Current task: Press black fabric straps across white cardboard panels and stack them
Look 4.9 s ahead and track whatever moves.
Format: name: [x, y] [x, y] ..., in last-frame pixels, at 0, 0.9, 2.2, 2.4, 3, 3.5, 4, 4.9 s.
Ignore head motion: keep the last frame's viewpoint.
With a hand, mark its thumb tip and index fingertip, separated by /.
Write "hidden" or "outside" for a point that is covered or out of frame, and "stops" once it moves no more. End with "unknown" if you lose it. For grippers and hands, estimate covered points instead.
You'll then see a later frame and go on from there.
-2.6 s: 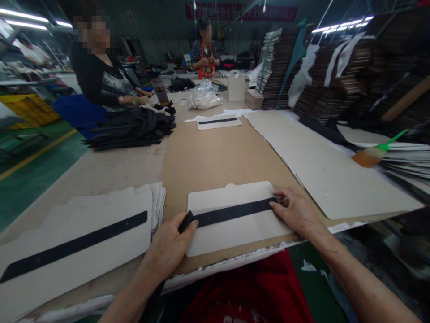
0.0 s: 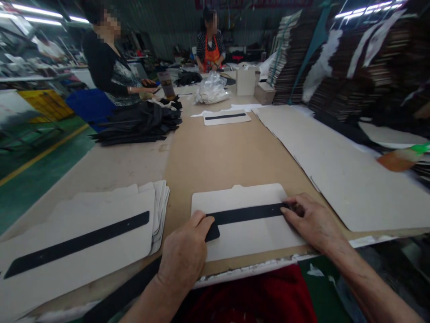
white cardboard panel: [245, 222] [244, 220] [246, 211] [255, 172] [226, 111] [225, 122] [224, 121] [226, 119]
black fabric strap: [244, 214] [242, 215] [245, 213] [253, 176] [226, 114] [225, 123] [224, 122] [226, 119]
black fabric strap: [144, 279] [146, 267] [210, 227] [200, 205] [182, 161] [175, 145] [176, 144] hidden
left hand: [192, 237]/[212, 221] [192, 239]/[218, 215] [194, 238]/[209, 232] [186, 192]/[205, 194] [204, 114]/[207, 115] [210, 131]/[208, 128] [204, 128]/[209, 128] unknown
right hand: [283, 207]/[284, 205] [291, 217]/[271, 205] [295, 213]/[281, 219] [292, 170]/[279, 179] [249, 112]/[241, 109] [249, 126]/[242, 122] [246, 120]/[241, 114] [317, 119]/[314, 127]

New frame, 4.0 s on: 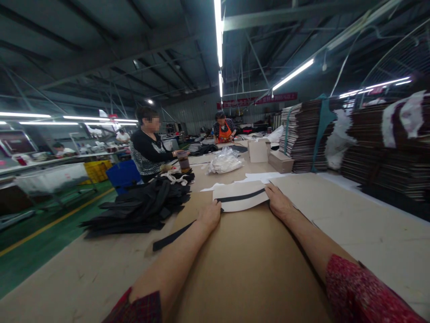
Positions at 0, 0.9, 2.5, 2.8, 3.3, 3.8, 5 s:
right hand: [270, 197]/[261, 188] outside unknown

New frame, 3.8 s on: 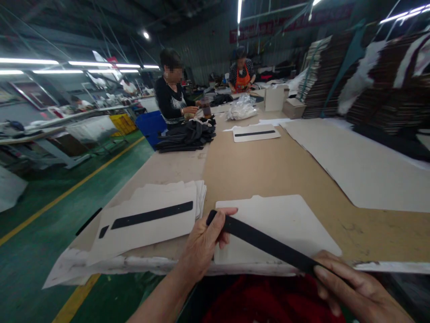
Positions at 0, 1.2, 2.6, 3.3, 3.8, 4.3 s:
black fabric strap: [263, 241] [261, 221] [268, 227] stops
left hand: [224, 211]/[233, 212] [231, 221]/[229, 220] [227, 232]/[232, 229] [228, 230]/[230, 227] stops
right hand: [314, 272]/[309, 285] [307, 216]/[309, 215] [308, 224]/[309, 221] stops

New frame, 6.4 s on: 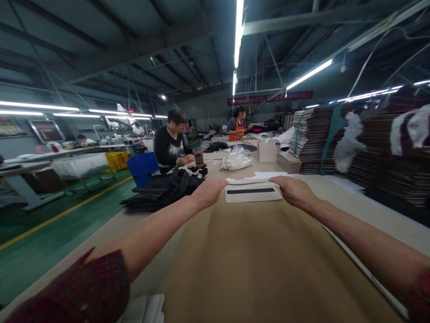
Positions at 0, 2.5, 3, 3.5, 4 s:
white cardboard panel: [249, 180] [248, 195] stops
bunch of black fabric straps: hidden hidden [157, 192] [181, 222] [259, 320]
left hand: [220, 189]/[228, 187] [160, 202]/[164, 194] [156, 189]/[153, 186] unknown

